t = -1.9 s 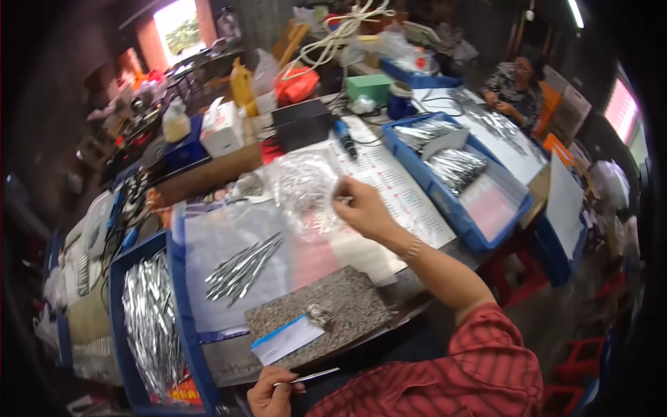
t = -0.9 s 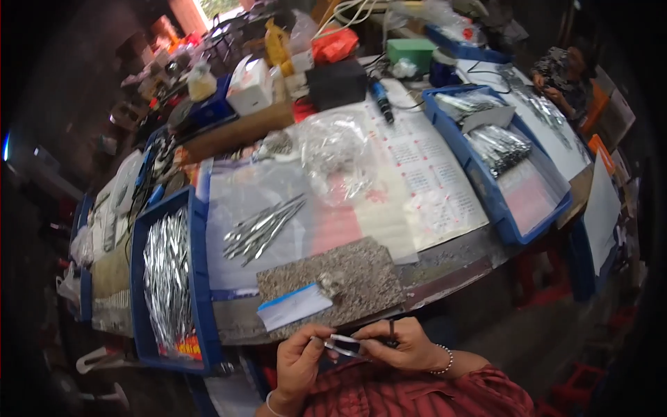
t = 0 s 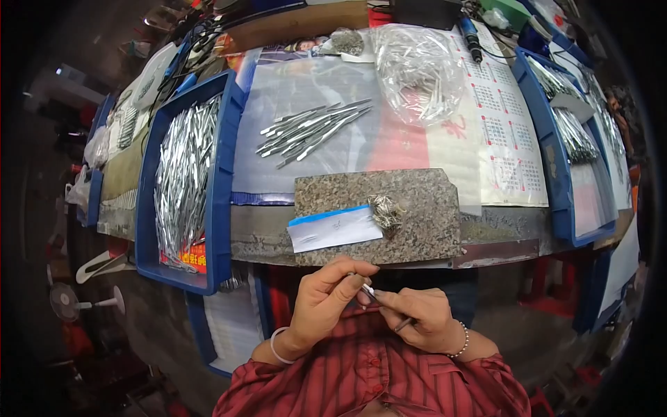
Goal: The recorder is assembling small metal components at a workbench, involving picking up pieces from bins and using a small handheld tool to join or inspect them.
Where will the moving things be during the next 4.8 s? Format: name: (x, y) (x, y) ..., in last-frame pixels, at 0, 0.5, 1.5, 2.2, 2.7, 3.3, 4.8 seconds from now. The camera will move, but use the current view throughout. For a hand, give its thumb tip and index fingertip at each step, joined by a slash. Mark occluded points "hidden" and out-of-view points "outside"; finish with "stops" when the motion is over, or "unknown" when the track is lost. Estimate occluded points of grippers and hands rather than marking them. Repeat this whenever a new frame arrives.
small hammer with thin metal handle: (404, 324) (395, 338) hidden (386, 350) (367, 357) (377, 268) (460, 279)
slim silver metal strip: (368, 290) (361, 297) hidden (368, 318) (347, 317) (314, 254) (305, 240)
short shiny sleeve: (371, 292) (363, 299) hidden hidden (348, 317) (303, 259) hidden
left hand: (357, 278)/(371, 268) (353, 286)/(367, 280) (349, 269)/(359, 265) (362, 318)/(365, 321) (340, 317)/(350, 321) (288, 264)/(296, 266) (280, 248)/(287, 238)
right hand: (384, 314)/(378, 295) (382, 317)/(370, 303) (380, 316)/(373, 301) (396, 330)/(384, 319) (371, 323)/(357, 315) (352, 268)/(344, 255) (439, 278)/(411, 254)

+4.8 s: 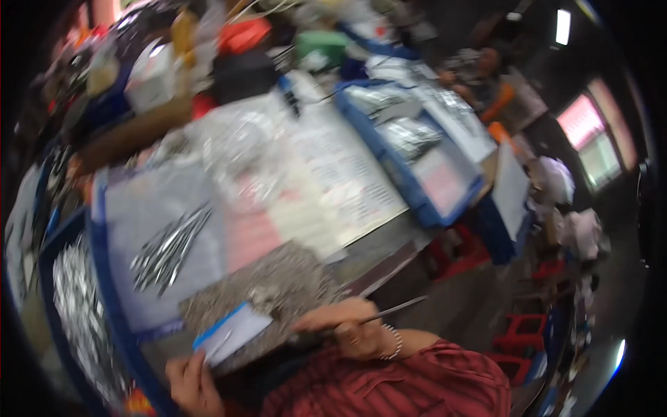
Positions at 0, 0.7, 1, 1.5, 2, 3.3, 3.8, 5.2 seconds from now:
small hammer with thin metal handle: (360, 321) (328, 359) (276, 335) (255, 335) (284, 367) (328, 300) (325, 315) hidden
slim silver metal strip: (219, 345) (255, 328) (239, 343) (234, 346) (237, 345) (255, 352) (260, 363) hidden
short shiny sleeve: hidden hidden (240, 343) (235, 346) (237, 345) (270, 341) (278, 352) hidden
left hand: (203, 361)/(204, 350) (237, 353)/(232, 334) (228, 354)/(224, 343) (225, 353)/(220, 346) (228, 352)/(222, 348) (234, 369)/(228, 368) (242, 377)/(237, 376) (189, 396)/(186, 395)
right hand: (341, 331)/(308, 322) (312, 374)/(292, 346) (240, 348)/(243, 334) (228, 348)/(232, 337) (234, 371)/(228, 350) (314, 314)/(298, 313) (303, 341)/(298, 337) (274, 377)/(272, 367)

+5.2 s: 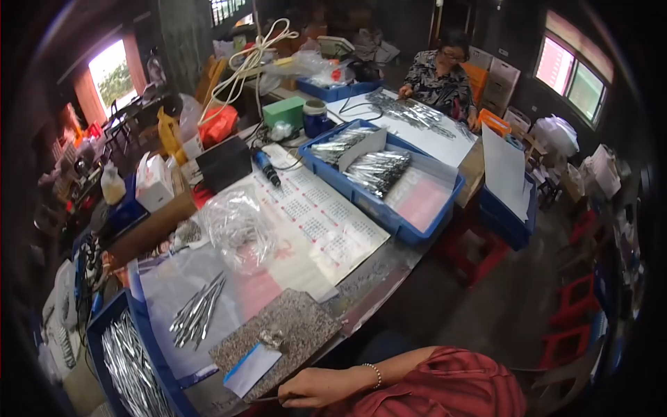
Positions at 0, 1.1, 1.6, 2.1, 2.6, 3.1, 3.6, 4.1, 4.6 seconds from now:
small hammer with thin metal handle: hidden (333, 375) (338, 379) (319, 383) (311, 386) (324, 391) (345, 343) (319, 320) (228, 247)
slim silver metal strip: hidden hidden hidden hidden hidden hidden (311, 381) (283, 410) (275, 412)
left hand: outside outside (216, 375)/(211, 370) (204, 280)/(201, 282) (194, 283)/(192, 282) (229, 340)/(227, 332) (300, 393)/(302, 385) (265, 414)/(273, 411) outside/(269, 413)
right hand: (288, 409)/(288, 402) (339, 376)/(339, 370) (338, 384)/(332, 379) (326, 387)/(335, 383) (320, 390)/(324, 386) (332, 397)/(327, 392) (324, 370)/(318, 369) (298, 340)/(297, 339) (245, 255)/(248, 251)

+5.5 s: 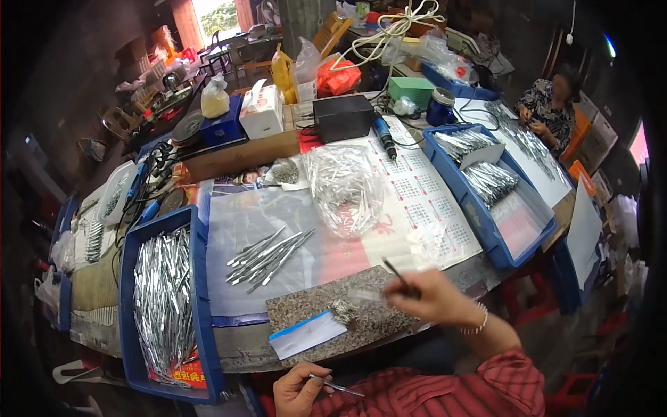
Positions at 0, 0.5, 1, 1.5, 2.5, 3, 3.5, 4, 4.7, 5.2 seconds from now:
small hammer with thin metal handle: (401, 279) (404, 351) (414, 367) (377, 398) outside (361, 353) (320, 351) (353, 331) (333, 357) (328, 365)
slim silver metal strip: (338, 387) (363, 386) (362, 380) (346, 373) (328, 396) (293, 359) (289, 361) (286, 354) hidden hidden
short shiny sleeve: (367, 295) (360, 359) (364, 366) (345, 371) (328, 395) (284, 365) (286, 363) (279, 362) hidden hidden
left hand: (319, 377)/(326, 370) (339, 372)/(345, 364) (333, 364)/(344, 355) (331, 363)/(341, 357) (317, 399)/(324, 397) (274, 371)/(280, 369) (276, 369)/(281, 368) (275, 374)/(275, 366) (301, 359)/(301, 343) (290, 363)/(288, 352)
right hand: (389, 301)/(384, 293) (381, 366)/(371, 358) (385, 371)/(376, 364) (365, 387)/(353, 374) (349, 397)/(338, 388) (339, 358)/(325, 351) (300, 363)/(294, 349) (338, 332)/(327, 329) (319, 360)/(319, 345) (295, 368)/(295, 353)

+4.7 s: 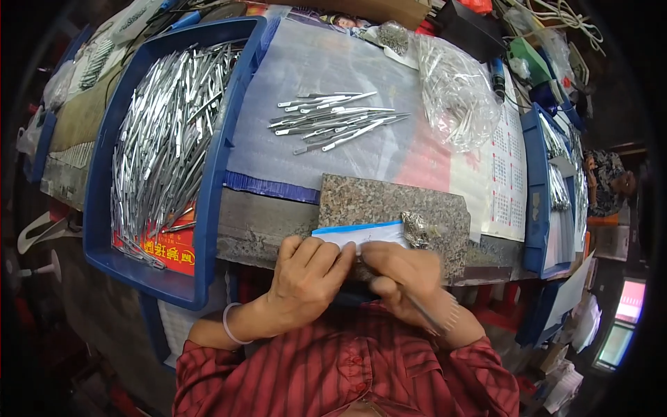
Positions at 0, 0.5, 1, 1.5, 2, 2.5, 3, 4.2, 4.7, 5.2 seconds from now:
small hammer with thin metal handle: (406, 295) (388, 299) (447, 298) (479, 306) (479, 291) (456, 276) (445, 291) (389, 305) (356, 324) (376, 284)
slim silver metal strip: hidden hidden (356, 256) (364, 255) (352, 275) (369, 306) (373, 309) (319, 323) (207, 283) (334, 321)
short shiny sleeve: hidden hidden (370, 255) (380, 253) (377, 271) (398, 304) (390, 308) (327, 321) stops
left hand: (336, 270)/(348, 250) (320, 272)/(326, 258) (323, 264)/(325, 258) (322, 265)/(326, 258) (312, 282)/(312, 278) (338, 310)/(340, 307) (346, 316)/(350, 313) (293, 330)/(293, 324) (205, 299)/(206, 292) (311, 333)/(327, 322)
right hand: (389, 293)/(390, 270) (338, 287)/(345, 267) (435, 292)/(404, 269) (446, 280)/(425, 260) (473, 283)/(440, 279) (432, 287)/(413, 283) (402, 309)/(400, 302) (360, 318)/(358, 310) (337, 329)/(334, 322) (343, 308)/(338, 310)

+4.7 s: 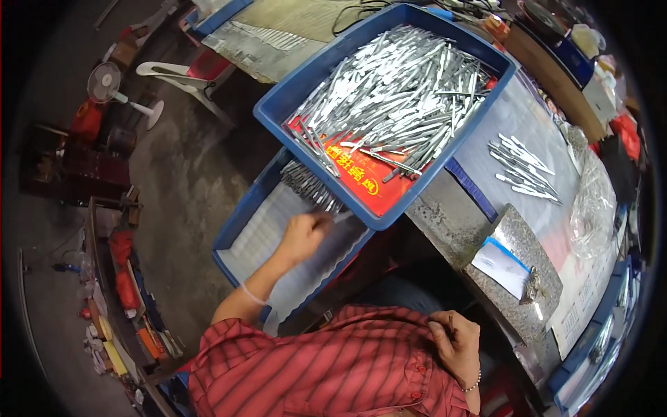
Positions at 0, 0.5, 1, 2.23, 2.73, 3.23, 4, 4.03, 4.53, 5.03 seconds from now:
small hammer with thin metal handle: (450, 328) (493, 303) (494, 308) (526, 310) (529, 300) (544, 339) (549, 336) (547, 336) (541, 346) (509, 349)
slim silver metal strip: (340, 217) (443, 314) (452, 319) (485, 271) (491, 275) (496, 279) (508, 314) (507, 316) (507, 332) (466, 342)
short shiny sleeve: (432, 314) (436, 314) (446, 319) hidden hidden (507, 285) (517, 320) (516, 321) (513, 336) (470, 343)
left hand: (328, 228)/(331, 224) (420, 312)/(433, 313) (434, 324)/(442, 322) (470, 268)/(476, 262) (471, 268)/(473, 265) (468, 266)/(475, 264) (478, 299)/(490, 299) (478, 300)/(490, 301) (478, 319)/(490, 319) (451, 345)/(456, 336)
right hand: (432, 324)/(435, 317) (461, 307)/(450, 308) (465, 311)/(455, 313) (506, 284)/(508, 271) (507, 280)/(507, 274) (548, 331)/(523, 313) (538, 334)/(537, 319) (536, 334)/(535, 319) (528, 344)/(528, 328) (479, 345)/(482, 341)

